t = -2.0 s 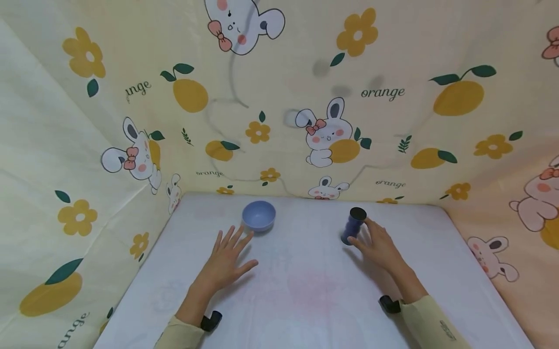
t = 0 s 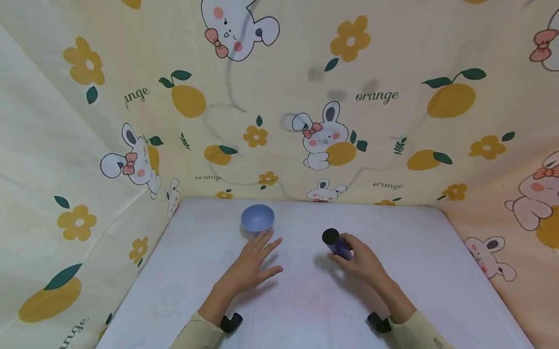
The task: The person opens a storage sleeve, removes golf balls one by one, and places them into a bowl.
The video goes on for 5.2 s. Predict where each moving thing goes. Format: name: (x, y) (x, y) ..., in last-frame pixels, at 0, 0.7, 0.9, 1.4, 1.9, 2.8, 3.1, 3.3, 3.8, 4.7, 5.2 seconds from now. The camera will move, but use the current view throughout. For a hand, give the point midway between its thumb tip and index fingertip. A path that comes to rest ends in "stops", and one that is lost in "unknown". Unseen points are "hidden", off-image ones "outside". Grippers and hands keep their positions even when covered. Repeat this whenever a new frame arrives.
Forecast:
clear plastic golf ball sleeve: (339, 247) (331, 255) (330, 257) (325, 262) (322, 267) (320, 272) (318, 273) (317, 274) (314, 277) stops
black round cap: (330, 237) (319, 248) (317, 251) (312, 258) (308, 262) (304, 266) (302, 267) (302, 269) (297, 272) (292, 278) (291, 273)
blue golf ball: (335, 244) (327, 252) (326, 255) (320, 260) (316, 265) (313, 269) (312, 270) (310, 272) (307, 275) (303, 278) (302, 274)
blue golf ball: (341, 250) (334, 257) (333, 259) (329, 264) (326, 269) (323, 274) (322, 275) (322, 277) (319, 279) stops
blue golf ball: (347, 255) (341, 261) (340, 263) (336, 268) (333, 272) (332, 277) (331, 278) stops
right hand: (337, 249) (331, 257) (329, 259) (327, 265) (324, 269) (321, 275) (321, 276) (321, 278) (318, 281) (316, 282) (316, 277)

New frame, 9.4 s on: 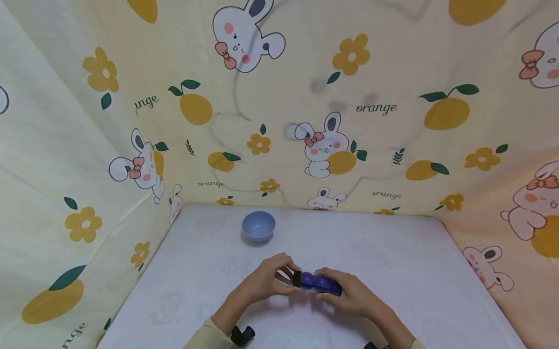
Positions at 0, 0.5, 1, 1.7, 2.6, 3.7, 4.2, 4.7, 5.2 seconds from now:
clear plastic golf ball sleeve: (318, 282) (317, 284) (319, 282) (323, 278) (327, 272) (325, 273) (321, 272) stops
black round cap: (297, 279) (295, 280) (293, 275) (284, 269) (275, 276) stops
blue golf ball: (307, 281) (306, 282) (308, 280) (312, 275) (317, 267) (313, 268) (307, 269) (304, 268) (302, 268)
blue golf ball: (321, 284) (320, 285) (323, 283) (326, 280) (331, 274) (328, 274) (323, 273) (320, 271) (319, 269)
blue golf ball: (334, 287) (333, 289) (335, 286) (339, 285) (342, 280) (341, 279) (336, 276) (334, 274) (333, 272)
left hand: (305, 281) (302, 282) (300, 277) (291, 269) (282, 275) (300, 267) (306, 268) (302, 266) (300, 266)
right hand: (320, 285) (319, 286) (321, 284) (324, 282) (329, 275) (327, 275) (325, 274) stops

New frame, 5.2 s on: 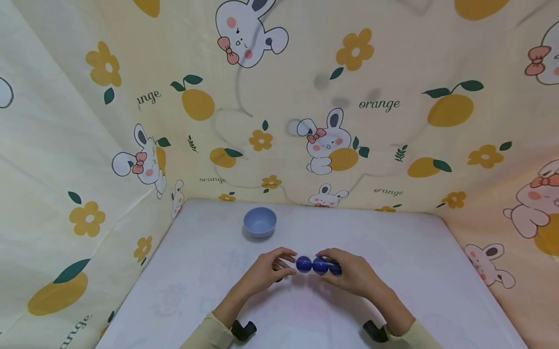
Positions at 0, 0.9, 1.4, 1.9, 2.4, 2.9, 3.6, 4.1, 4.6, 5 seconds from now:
blue golf ball: (303, 264) (298, 263) (297, 261) (293, 258) (283, 250) (270, 238) (260, 225) stops
left hand: (302, 262) (303, 262) (301, 260) (298, 259) (288, 250) (275, 237) (264, 225) (263, 225) (263, 227) (265, 231)

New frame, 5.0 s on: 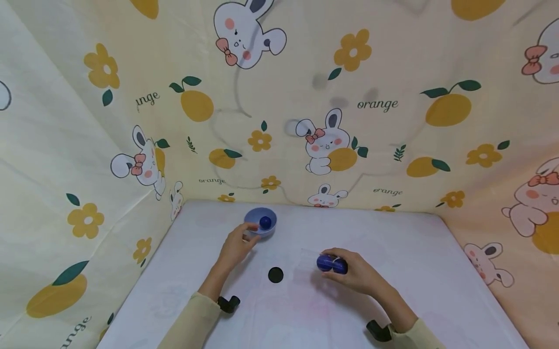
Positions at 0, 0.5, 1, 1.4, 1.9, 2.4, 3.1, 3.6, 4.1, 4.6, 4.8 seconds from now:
blue golf ball: (324, 263) (324, 262) (323, 262) (322, 262) (322, 264) (321, 263) (322, 263) (323, 262) (321, 262) (298, 261) (298, 263)
blue golf ball: (339, 266) (340, 265) (338, 264) (337, 264) (337, 265) (336, 265) (336, 265) (337, 264) (336, 264) (315, 261) (315, 262)
left hand: (264, 232) (275, 240) (289, 250) (296, 254) (301, 259) stops

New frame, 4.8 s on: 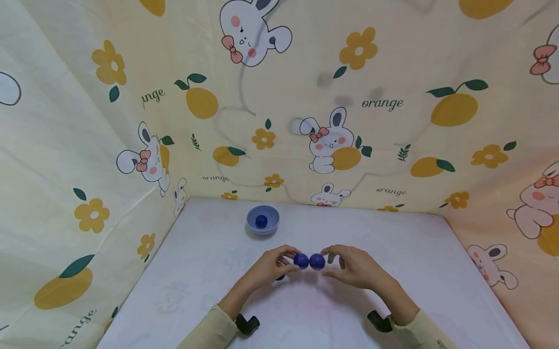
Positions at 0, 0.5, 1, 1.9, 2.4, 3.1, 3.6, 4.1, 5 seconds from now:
blue golf ball: (300, 261) (298, 261) (294, 257) (272, 236) (264, 225) (261, 224) stops
left hand: (305, 260) (303, 261) (297, 256) (276, 236) (267, 228) (265, 223) (266, 228) (272, 235) (291, 249)

